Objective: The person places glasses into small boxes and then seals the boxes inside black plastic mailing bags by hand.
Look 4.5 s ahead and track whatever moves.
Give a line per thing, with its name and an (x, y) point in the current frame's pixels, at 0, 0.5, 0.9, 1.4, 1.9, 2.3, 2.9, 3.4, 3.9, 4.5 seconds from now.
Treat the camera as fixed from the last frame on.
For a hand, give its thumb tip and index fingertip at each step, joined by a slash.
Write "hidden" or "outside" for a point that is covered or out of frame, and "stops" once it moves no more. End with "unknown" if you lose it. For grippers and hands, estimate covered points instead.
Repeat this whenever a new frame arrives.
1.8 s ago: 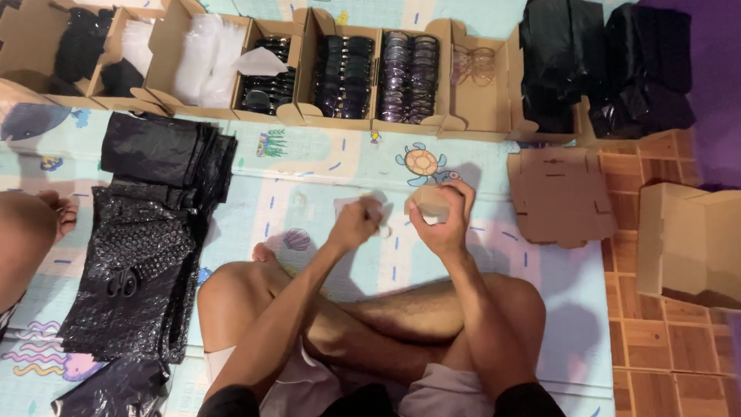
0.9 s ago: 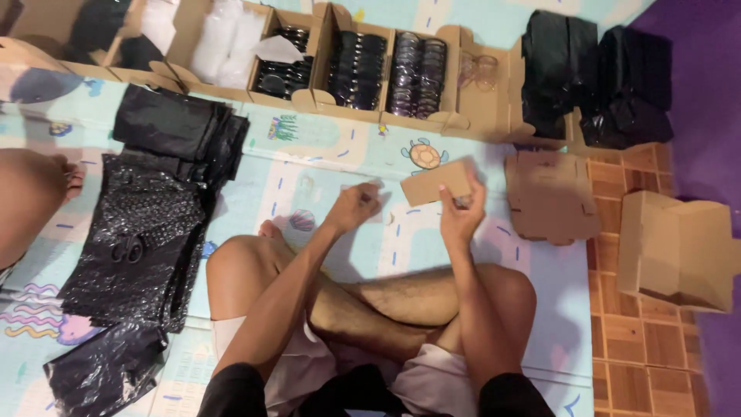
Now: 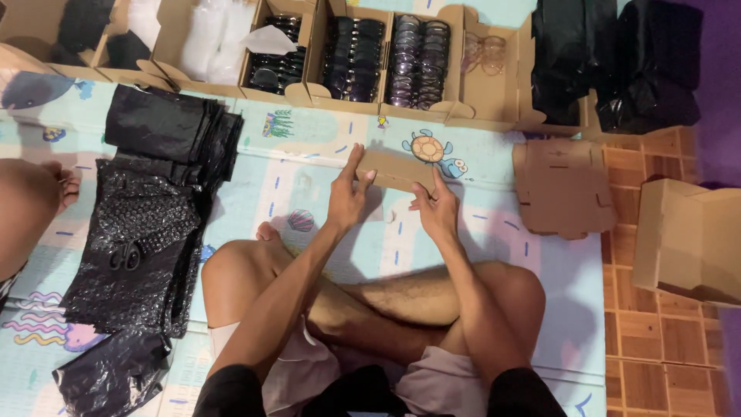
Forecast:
small brown cardboard box: (397, 171) (393, 188) (395, 196) (396, 201) (389, 184) (388, 192) (391, 190) stops
left hand: (372, 173)/(359, 145) (374, 183)/(370, 179) (370, 187)/(374, 185) (371, 194)/(371, 191) (367, 187)/(355, 171) (359, 198)/(352, 184) (342, 201)/(344, 175) (351, 214)/(357, 195) (364, 246)/(367, 239) (290, 344)/(299, 324)
right hand: (414, 185)/(434, 167) (414, 187)/(419, 182) (416, 195)/(417, 190) (417, 200)/(418, 194) (416, 190)/(426, 175) (415, 199)/(423, 186) (427, 209)/(432, 191) (441, 226)/(467, 207) (368, 281)/(385, 278) (385, 262)/(392, 259)

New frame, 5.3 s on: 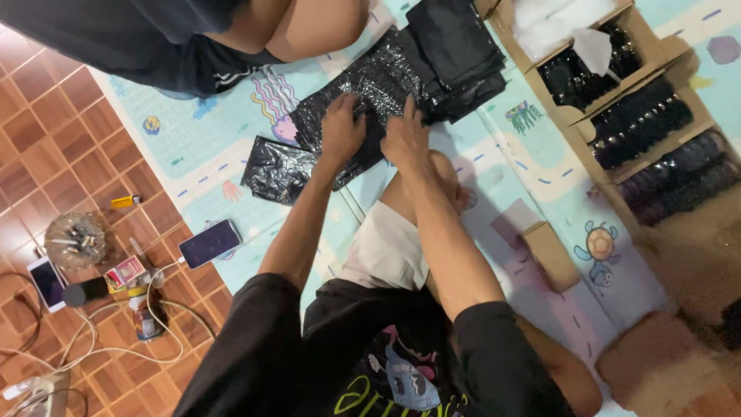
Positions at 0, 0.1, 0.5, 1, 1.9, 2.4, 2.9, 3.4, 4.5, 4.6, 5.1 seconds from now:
black bubble wrap sheet: (382, 88) (382, 88) (382, 88) (382, 88) (382, 88) (382, 88) (382, 88) (377, 102) (574, 310) (563, 300) (498, 280)
left hand: (364, 114)/(358, 100) (374, 125)/(364, 104) (366, 137)/(360, 115) (368, 122)/(363, 109) (359, 114)/(357, 105) (366, 128)/(364, 111) (355, 119)/(356, 111) (333, 100)/(330, 77) (553, 266)/(561, 261) (583, 241)/(563, 249) (499, 242)/(512, 235)
right hand: (385, 140)/(393, 126) (397, 135)/(402, 125) (399, 136)/(410, 108) (381, 148)/(391, 122) (393, 152)/(388, 134) (401, 135)/(401, 111) (394, 131)/(386, 104) (424, 106)/(433, 102) (547, 297)/(573, 282) (524, 289)/(543, 272) (581, 290)/(596, 276)

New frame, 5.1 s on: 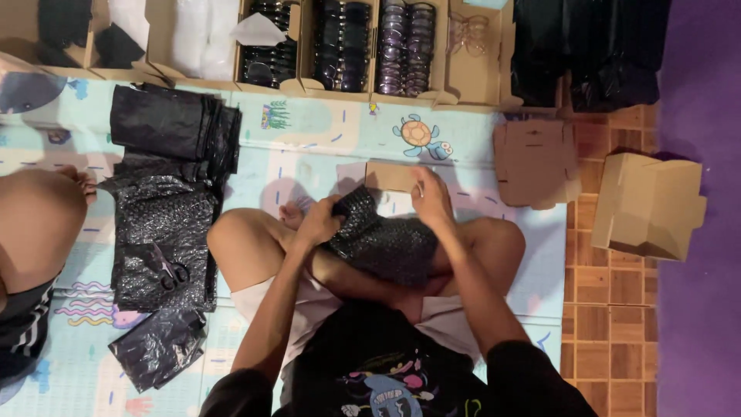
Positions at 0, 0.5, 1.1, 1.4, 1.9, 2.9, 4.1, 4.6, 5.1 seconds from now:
small brown cardboard box: (393, 177) (422, 167) (435, 181) (428, 190) (419, 194) (393, 196) (386, 189) (386, 190) (388, 183)
black bubble wrap sheet: (383, 235) (385, 230) (399, 202) (395, 207) (399, 209) (399, 209) (382, 216) stops
left hand: (345, 217)/(348, 202) (350, 199)/(353, 185) (351, 203)/(355, 169) (353, 199)/(348, 183) (338, 189)/(338, 180) (401, 198)/(401, 178) (369, 192)/(364, 171) (363, 181)/(354, 176) (363, 178)/(357, 165)
right hand: (415, 189)/(410, 172) (429, 192)/(442, 165) (434, 208)/(457, 181) (428, 215)/(448, 186) (423, 214)/(440, 187) (467, 176)/(465, 168) (376, 252)/(375, 251) (410, 189)/(417, 186) (416, 184)/(419, 181)

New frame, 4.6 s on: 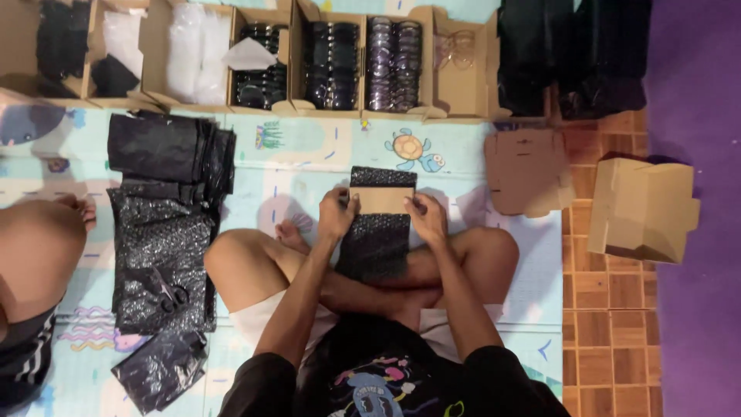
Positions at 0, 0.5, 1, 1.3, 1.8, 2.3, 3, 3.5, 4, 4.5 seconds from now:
left hand: (356, 194)/(347, 189) (356, 190)/(350, 178) (356, 186)/(350, 177) (356, 188)/(350, 177) (356, 196)/(353, 169) (356, 199)/(356, 166) (358, 196)/(356, 187) (361, 190)/(348, 187) stops
right hand: (404, 199)/(410, 197) (408, 195)/(412, 192) (414, 190)/(423, 176) (411, 181)/(413, 177) (409, 190)/(414, 185) (408, 194)/(406, 188) (409, 184)/(417, 190) (406, 198)/(417, 196) (405, 202)/(415, 204) (408, 204)/(411, 203)

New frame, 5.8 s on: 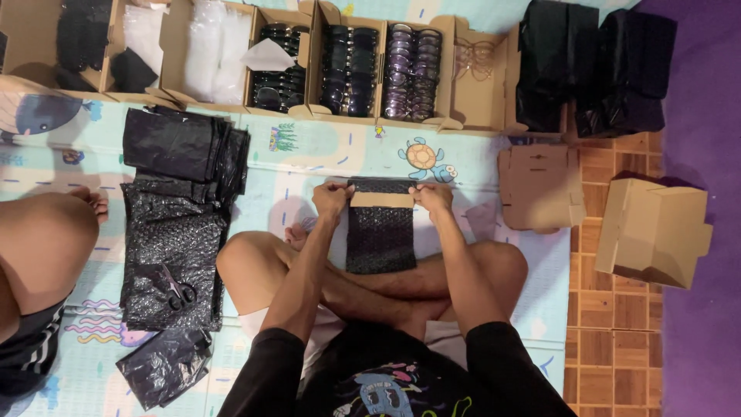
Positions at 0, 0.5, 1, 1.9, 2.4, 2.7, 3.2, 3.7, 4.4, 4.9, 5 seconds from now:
left hand: (351, 189)/(345, 185) (353, 192)/(344, 178) (353, 200)/(351, 186) (359, 208)/(354, 201) (352, 205)/(356, 198) (353, 200)/(359, 187) (355, 197)/(359, 196) (355, 207)/(358, 211) (360, 223)/(358, 221) (363, 221)/(342, 197) (360, 218)/(350, 209)
right hand: (412, 190)/(416, 186) (408, 192)/(416, 188) (412, 199)/(417, 191) (412, 211)/(410, 199) (417, 213)/(412, 200) (420, 206)/(415, 196) (419, 200)/(414, 196) (414, 215)/(413, 213) (414, 231)/(416, 228) (409, 215)/(418, 214) (409, 215)/(418, 213)

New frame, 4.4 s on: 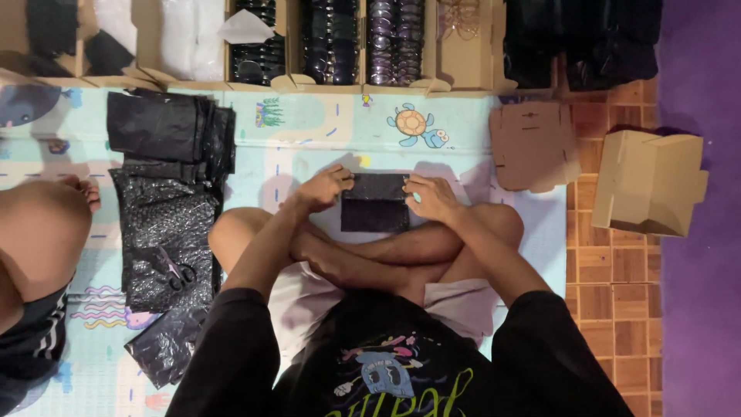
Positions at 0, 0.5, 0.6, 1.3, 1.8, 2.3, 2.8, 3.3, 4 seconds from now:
black bubble wrap sheet: (375, 203) (375, 203) (375, 202) (373, 188) (374, 182) (373, 184) (372, 188) (372, 193) (371, 196)
left hand: (350, 192)/(348, 190) (354, 190)/(331, 168) (351, 188)/(340, 180) (347, 170)/(339, 162) (348, 165)/(340, 157) (346, 175)/(339, 167) (343, 186)/(338, 178) (339, 183)/(337, 187) (348, 187)/(339, 171)
right hand: (405, 196)/(407, 192) (400, 182)/(410, 181) (400, 182)/(409, 179) (398, 167)/(408, 164) (399, 161)/(408, 157) (401, 170)/(409, 163) (403, 183)/(409, 177) (406, 190)/(407, 185) (398, 181)/(408, 175)

